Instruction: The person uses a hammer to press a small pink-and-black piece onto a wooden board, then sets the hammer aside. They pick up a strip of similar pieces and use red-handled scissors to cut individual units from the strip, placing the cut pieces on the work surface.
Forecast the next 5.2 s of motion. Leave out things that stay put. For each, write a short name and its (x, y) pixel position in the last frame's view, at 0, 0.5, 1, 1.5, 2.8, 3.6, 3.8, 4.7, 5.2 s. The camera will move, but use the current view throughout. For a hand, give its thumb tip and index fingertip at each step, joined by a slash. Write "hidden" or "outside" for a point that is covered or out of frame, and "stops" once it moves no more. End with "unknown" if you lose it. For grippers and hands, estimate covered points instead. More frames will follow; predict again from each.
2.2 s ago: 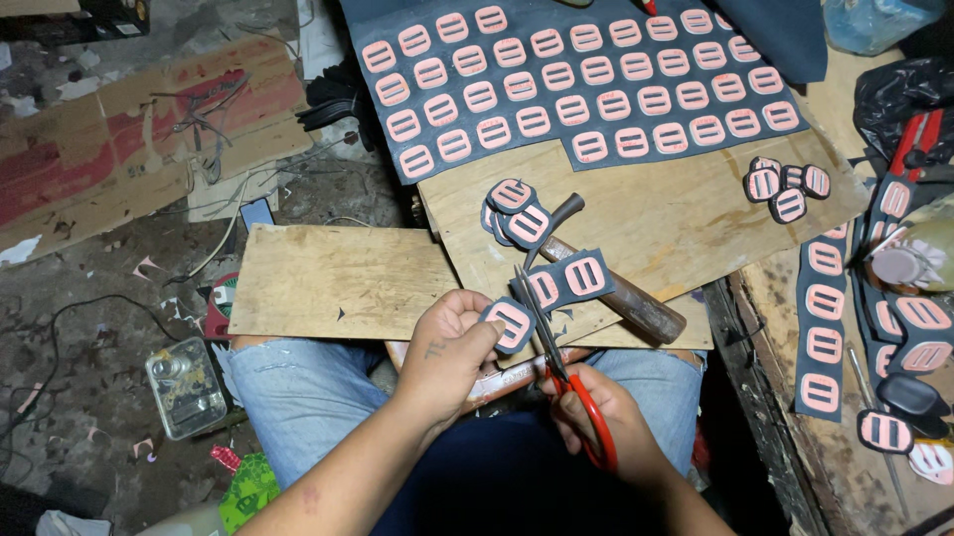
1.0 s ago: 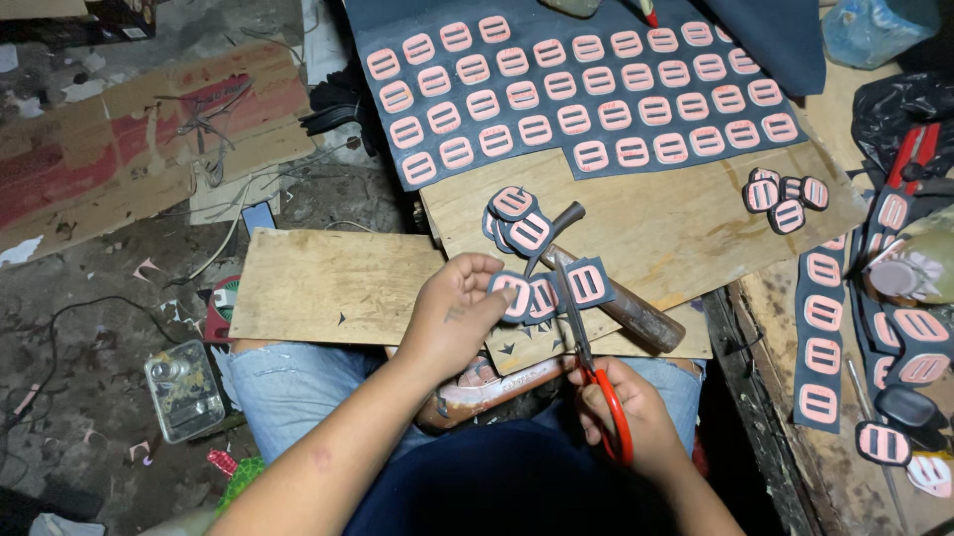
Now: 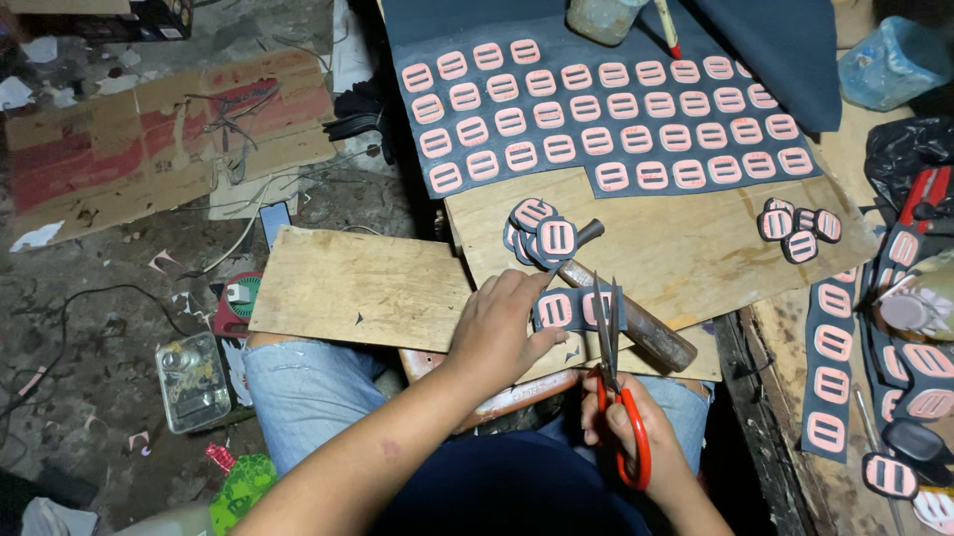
red-handled scissors: (613, 381) (582, 407) (567, 389) (571, 390) (570, 389) (560, 387) stops
pink-and-black buckle piece: (553, 311) (518, 293) (515, 324) (512, 326) (504, 331) (505, 340) (505, 341) (492, 340) (499, 351)
pink-and-black buckle piece: (601, 308) (561, 280) (564, 311) (556, 314) (544, 312) stops
left hand: (558, 329)/(543, 278) (514, 301)/(508, 291) (511, 334)/(511, 314) (508, 332)/(508, 312) (505, 326)/(495, 300) (511, 337)/(519, 332) (512, 338)/(522, 334) (503, 340)/(505, 331) (511, 351)/(516, 340)
right hand: (610, 408)/(586, 385) (587, 438)/(572, 427) (561, 411)/(553, 405) (569, 410)/(558, 414) (567, 408)/(557, 407) (554, 406)/(543, 398) stops

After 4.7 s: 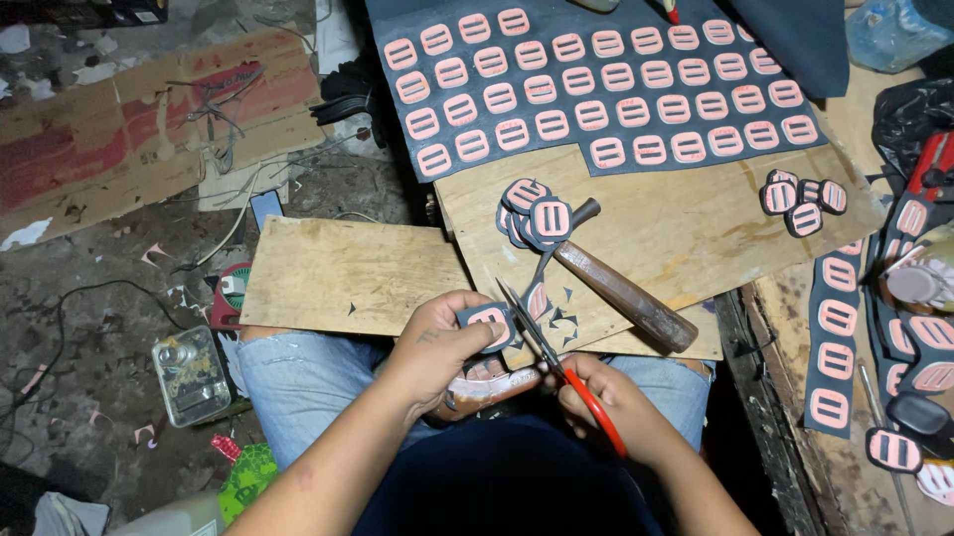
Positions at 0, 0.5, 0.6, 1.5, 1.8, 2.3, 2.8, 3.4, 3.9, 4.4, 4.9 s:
red-handled scissors: (563, 372) (556, 370) (558, 372) (553, 369) (552, 370) (560, 373) (540, 379) (536, 405) (553, 361) (556, 366) (564, 373)
pink-and-black buckle piece: (489, 326) (496, 337) (495, 338) (489, 334) (495, 338) (480, 335) (551, 213) (551, 192) stops
pink-and-black buckle piece: (537, 301) (537, 301) (537, 301) (537, 301) (537, 301) (537, 301) (537, 301) (488, 285) (490, 311) stops
left hand: (500, 326)/(502, 316) (508, 337)/(514, 325) (505, 338)/(514, 325) (496, 335)/(501, 323) (503, 339)/(509, 325) (486, 338)/(499, 332) (532, 248)/(516, 206) (489, 292)/(489, 280) (499, 309)/(503, 293) (502, 317)/(508, 301) (497, 320)/(494, 302)
right hand: (558, 393)/(550, 386) (552, 394)/(544, 386) (556, 394)/(545, 389) (550, 392)/(541, 382) (547, 396)/(544, 384) (558, 398)/(563, 397) (539, 405)/(557, 408) (548, 446)/(559, 421) (544, 382)/(531, 367) (554, 384)/(533, 373) (559, 394)/(547, 380)

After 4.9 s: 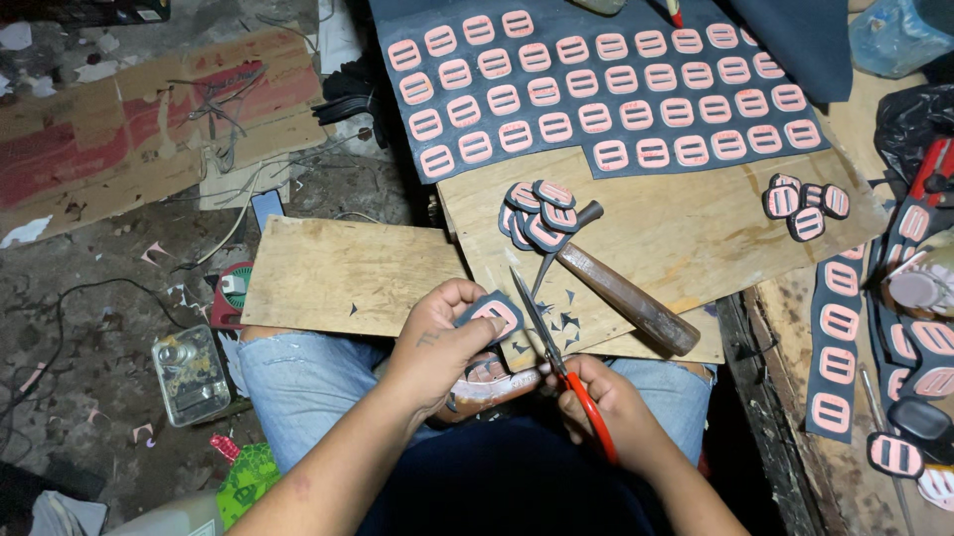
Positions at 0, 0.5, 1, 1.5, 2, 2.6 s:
pink-and-black buckle piece: (493, 319) (503, 330) (488, 329) (504, 332) (502, 343) (500, 339)
left hand: (499, 321)/(496, 304) (508, 335)/(523, 323) (490, 334)/(507, 328) (510, 333)/(521, 320) (506, 346)/(519, 333) (499, 341)/(514, 331)
right hand: (560, 396)/(548, 382) (555, 396)/(541, 382) (567, 411)/(572, 403) (554, 398)/(544, 381) (556, 404)/(547, 388) (556, 409)/(551, 391)

